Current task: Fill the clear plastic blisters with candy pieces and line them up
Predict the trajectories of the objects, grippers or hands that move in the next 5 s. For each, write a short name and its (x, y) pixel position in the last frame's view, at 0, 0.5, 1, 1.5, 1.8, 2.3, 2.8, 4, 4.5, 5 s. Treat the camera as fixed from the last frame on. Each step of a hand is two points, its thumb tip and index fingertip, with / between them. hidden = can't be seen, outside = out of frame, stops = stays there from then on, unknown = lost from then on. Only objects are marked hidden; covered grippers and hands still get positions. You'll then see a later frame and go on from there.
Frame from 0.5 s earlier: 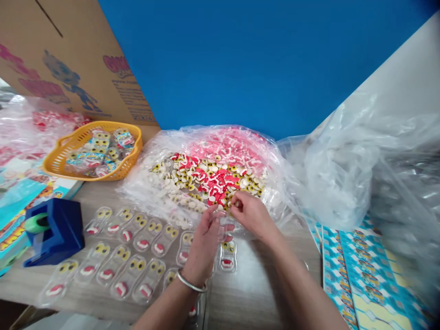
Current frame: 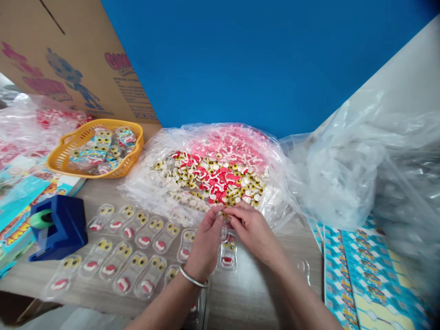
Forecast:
clear plastic blister tray: (223, 224) (221, 223) (220, 222) (220, 220) (218, 219) (231, 231) (256, 286) (289, 275) (281, 263) (283, 258)
yellow eyes candy: (223, 214) (222, 215) (220, 214) (221, 213) (218, 210) (233, 220) (259, 272) (289, 261) (282, 252) (284, 247)
red and white mouth candy: hidden hidden hidden hidden (233, 179) (231, 238) (254, 299) (286, 283) (278, 272) (280, 267)
left hand: (226, 214)/(226, 209) (221, 213)/(223, 209) (221, 213)/(222, 209) (220, 212)/(220, 208) (216, 207)/(215, 205) (232, 220)/(235, 213) (261, 278)/(259, 264) (295, 266)/(287, 254) (290, 255)/(279, 245) (293, 250)/(279, 238)
right hand: (231, 217)/(222, 216) (229, 220)/(227, 220) (231, 219)/(224, 219) (226, 216)/(222, 212) (240, 183)/(235, 178) (240, 239)/(235, 242) (284, 306)/(277, 304) (344, 187)/(335, 181) (338, 173)/(333, 169) (340, 163)/(332, 157)

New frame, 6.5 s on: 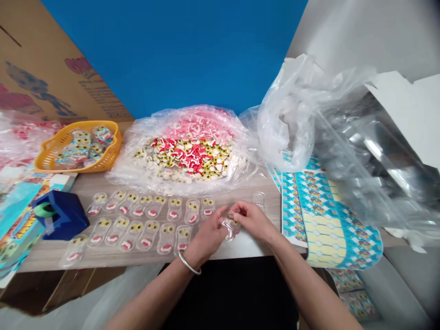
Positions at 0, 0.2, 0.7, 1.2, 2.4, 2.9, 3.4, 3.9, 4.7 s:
clear plastic blister tray: (230, 225) (229, 223) (229, 216) (233, 203) (220, 205) stops
clear plastic blister tray: (258, 202) (258, 202) (258, 202) (258, 202) (198, 188) (203, 188) (204, 193) (197, 191) (201, 189)
yellow eyes candy: (234, 218) (232, 215) (232, 209) hidden (222, 197) stops
red and white mouth candy: (228, 232) (227, 230) hidden hidden (220, 210) stops
clear plastic blister lid: (230, 225) (229, 222) (229, 215) (233, 202) (220, 204) stops
yellow eyes candy: hidden hidden hidden hidden (212, 166) (200, 177) (199, 182) (192, 180) (195, 177)
left hand: (236, 228)/(232, 208) (231, 225)/(227, 206) (228, 223)/(224, 208) (226, 215)/(232, 212) (194, 174)/(192, 176) (196, 177)/(198, 175) (201, 181)/(203, 179) (192, 175)/(194, 176) (190, 176)/(194, 173)
right hand: (230, 215)/(232, 217) (228, 214)/(228, 215) (229, 207)/(235, 215) (234, 199)/(238, 200) (215, 168)/(214, 170) (206, 176)/(201, 179) (205, 182)/(202, 182) (204, 166)/(201, 167) (205, 178)/(202, 178)

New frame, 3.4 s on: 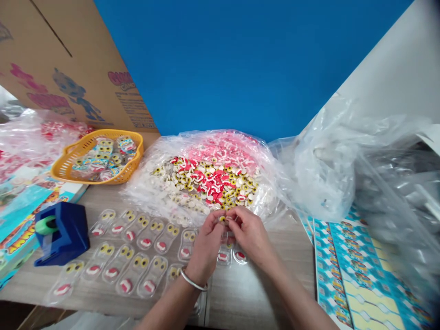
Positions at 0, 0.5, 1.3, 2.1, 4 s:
clear plastic blister tray: (223, 228) (216, 224) (222, 224) (233, 229) (288, 257)
yellow eyes candy: (223, 219) (216, 216) (221, 214) (240, 222) (308, 252)
red and white mouth candy: hidden hidden (232, 216) (240, 237) (316, 281)
left hand: (228, 220)/(228, 215) (218, 212)/(217, 210) (218, 214)/(219, 208) (244, 235)/(236, 214) (312, 252)/(302, 243)
right hand: (230, 220)/(227, 220) (230, 200)/(225, 199) (231, 217)/(228, 216) (250, 241)/(241, 236) (332, 282)/(317, 278)

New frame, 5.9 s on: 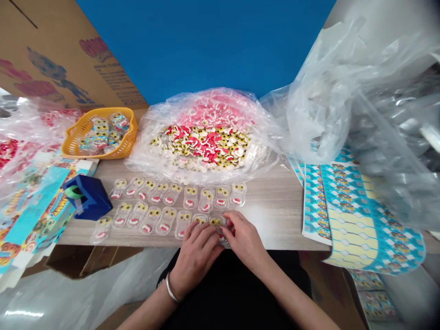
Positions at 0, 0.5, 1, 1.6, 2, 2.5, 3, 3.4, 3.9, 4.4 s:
clear plastic blister tray: (218, 228) (221, 226) (220, 226) (215, 221) hidden hidden hidden (215, 219) stops
clear plastic blister lid: (218, 227) (221, 225) (220, 225) (215, 221) hidden hidden hidden (215, 219) stops
stack of clear plastic blisters: hidden hidden hidden hidden hidden outside outside (374, 190) (286, 195) (281, 195)
left hand: (220, 246)/(222, 239) (221, 241)/(225, 235) (221, 240)/(224, 234) (213, 237)/(217, 233) unknown
right hand: (227, 227)/(222, 217) (231, 225)/(228, 215) (229, 227)/(224, 214) (222, 227)/(222, 221) (299, 210)/(297, 209) outside outside (403, 198)/(370, 198) (296, 200)/(290, 205) (288, 201)/(284, 204)

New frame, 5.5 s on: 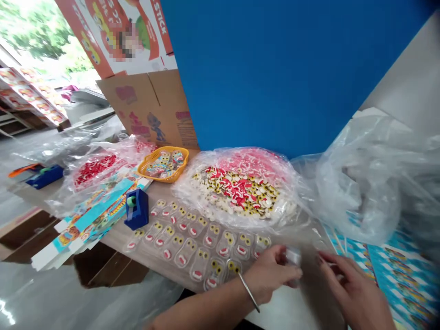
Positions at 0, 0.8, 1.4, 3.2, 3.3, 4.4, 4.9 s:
stack of clear plastic blisters: (293, 257) (302, 262) (292, 256) (225, 141) (224, 140) (232, 157) (250, 193)
clear plastic blister tray: (317, 247) (322, 254) (326, 259) stops
clear plastic blister tray: hidden (306, 269) (314, 259) (317, 270) stops
large plastic bag of candy pieces: (237, 186) (237, 186) (237, 186) (240, 177) stops
left hand: (309, 280)/(302, 260) (316, 282)/(310, 268) (304, 275)/(298, 253) (230, 143)/(228, 139) (228, 141)/(227, 136) (237, 161)/(236, 156) (255, 196)/(254, 193)
right hand: (317, 266)/(313, 260) (314, 270)/(313, 276) (314, 265)/(314, 271) (275, 162)/(276, 159) (265, 176)/(261, 174) (247, 179)/(243, 177) (285, 190)/(274, 183)

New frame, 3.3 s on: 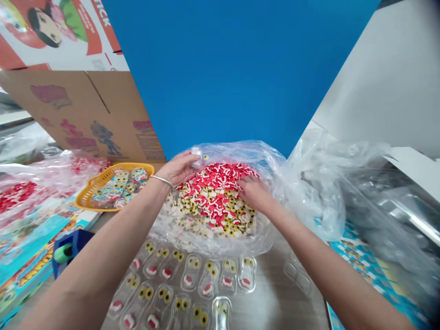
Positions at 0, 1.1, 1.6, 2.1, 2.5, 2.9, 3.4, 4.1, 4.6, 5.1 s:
stack of clear plastic blisters: (197, 157) (207, 176) (230, 215) (259, 252) (276, 277) (272, 291) (279, 305) (286, 303) (292, 301) (287, 296)
clear plastic blister tray: hidden hidden hidden (266, 256) (297, 285) (307, 303) (317, 303) (317, 303) hidden hidden
clear plastic blister tray: hidden hidden hidden hidden hidden hidden (290, 315) (325, 276) (322, 279) (322, 279)
clear plastic blister tray: hidden hidden hidden hidden hidden hidden hidden hidden (297, 304) (309, 291)
left hand: (201, 158)/(199, 153) (213, 180)/(211, 175) (236, 218)/(234, 213) (273, 267)/(266, 250) (295, 293)/(285, 277) (287, 307)/(276, 290) outside/(277, 293) (302, 324)/(289, 304) (311, 326)/(293, 296) (305, 315)/(292, 296)
right hand: (242, 191)/(238, 188) (225, 196)/(220, 193) (261, 202)/(251, 195) (265, 256)/(263, 256) (294, 286)/(294, 289) (307, 319)/(299, 321) (287, 316)/(284, 319) (331, 282)/(328, 284) (301, 307)/(297, 309) (321, 285)/(318, 290)

